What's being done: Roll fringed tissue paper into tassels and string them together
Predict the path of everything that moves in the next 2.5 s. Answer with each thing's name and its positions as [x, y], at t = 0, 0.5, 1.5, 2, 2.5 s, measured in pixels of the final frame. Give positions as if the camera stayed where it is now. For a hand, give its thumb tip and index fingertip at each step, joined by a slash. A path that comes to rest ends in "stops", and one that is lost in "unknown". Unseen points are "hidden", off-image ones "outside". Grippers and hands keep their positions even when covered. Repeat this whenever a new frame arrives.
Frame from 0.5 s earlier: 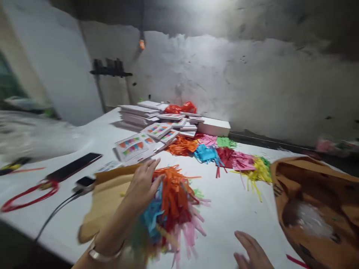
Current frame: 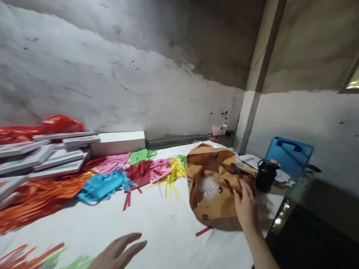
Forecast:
brown tote bag: [219, 187] [213, 178] [211, 182] [215, 188] [215, 188]
white string: hidden hidden hidden [228, 209] [218, 213]

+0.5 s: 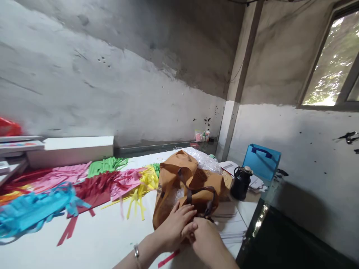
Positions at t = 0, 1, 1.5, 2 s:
brown tote bag: [188, 191] [184, 197] [183, 205] [183, 205]
white string: hidden hidden [192, 233] [180, 240]
left hand: [197, 227]/[200, 214] [197, 243]/[199, 223] [191, 255]/[187, 267] outside

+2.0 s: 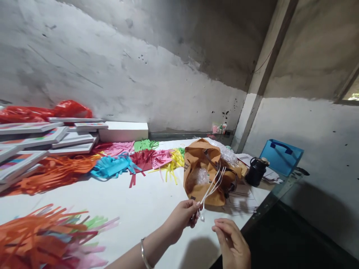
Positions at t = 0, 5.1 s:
right hand: [216, 228]/[214, 228] [224, 159]/[220, 154]

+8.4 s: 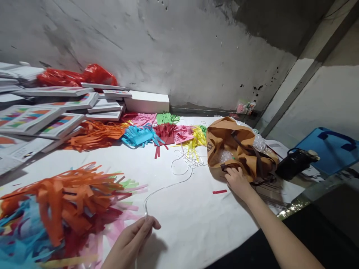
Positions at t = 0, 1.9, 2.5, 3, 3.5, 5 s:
brown tote bag: [238, 153] [230, 158] stops
white string: [179, 170] [172, 178] [174, 178] [176, 175] [183, 169] [172, 177]
thin needle: hidden [143, 260] [123, 246] [100, 218] [99, 210] [106, 245]
left hand: [154, 217]/[157, 232] [152, 256]/outside [129, 237]/[136, 268] [77, 207]/[90, 215] [66, 207]/[78, 209] [104, 236]/[136, 215]
right hand: [223, 179]/[225, 178] [157, 267]/[166, 258] outside [193, 215]/[193, 225] [203, 192]/[199, 182] [147, 222]/[144, 231]

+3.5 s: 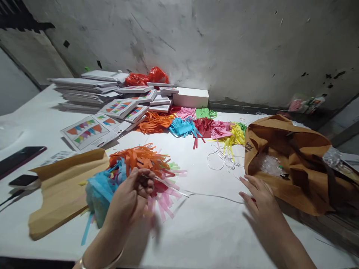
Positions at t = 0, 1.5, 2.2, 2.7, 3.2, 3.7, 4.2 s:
orange tissue paper tassel: [137, 159] [137, 159] [137, 159] [137, 159] [137, 159] [113, 189] [102, 198]
bunch of multicolored tassels: [129, 183] [129, 183] [129, 183] [129, 183] [124, 190] [127, 192] [125, 199]
white string: [223, 163] [217, 169] [212, 171] [200, 171] [196, 161] [194, 161] [207, 160]
thin needle: [157, 179] [166, 208] [143, 191] [160, 170] [170, 157] [160, 154] [152, 151]
green tissue paper tassel: [173, 167] [173, 167] [173, 167] [173, 167] [173, 167] [164, 168] [161, 168]
left hand: [140, 169]/[146, 173] [166, 201]/[185, 193] [132, 175]/[143, 188] [166, 211]/[183, 233] [79, 202]/[89, 193] [88, 203]/[119, 191] [79, 212]/[100, 198]
right hand: [242, 192]/[238, 181] [192, 202]/[189, 209] [265, 195]/[262, 186] unknown

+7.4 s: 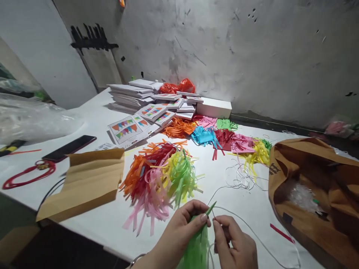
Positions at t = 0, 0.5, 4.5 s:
white string: [241, 182] [241, 180] [249, 184]
green tissue paper tassel: [197, 243] [194, 239] [192, 190]
yellow tissue paper tassel: [173, 168] [173, 168] [215, 242]
left hand: [209, 216]/[206, 211] [202, 210]/[201, 210] [197, 235]/[203, 233]
right hand: [217, 223]/[212, 227] [213, 222]/[208, 227] [231, 229]/[225, 233]

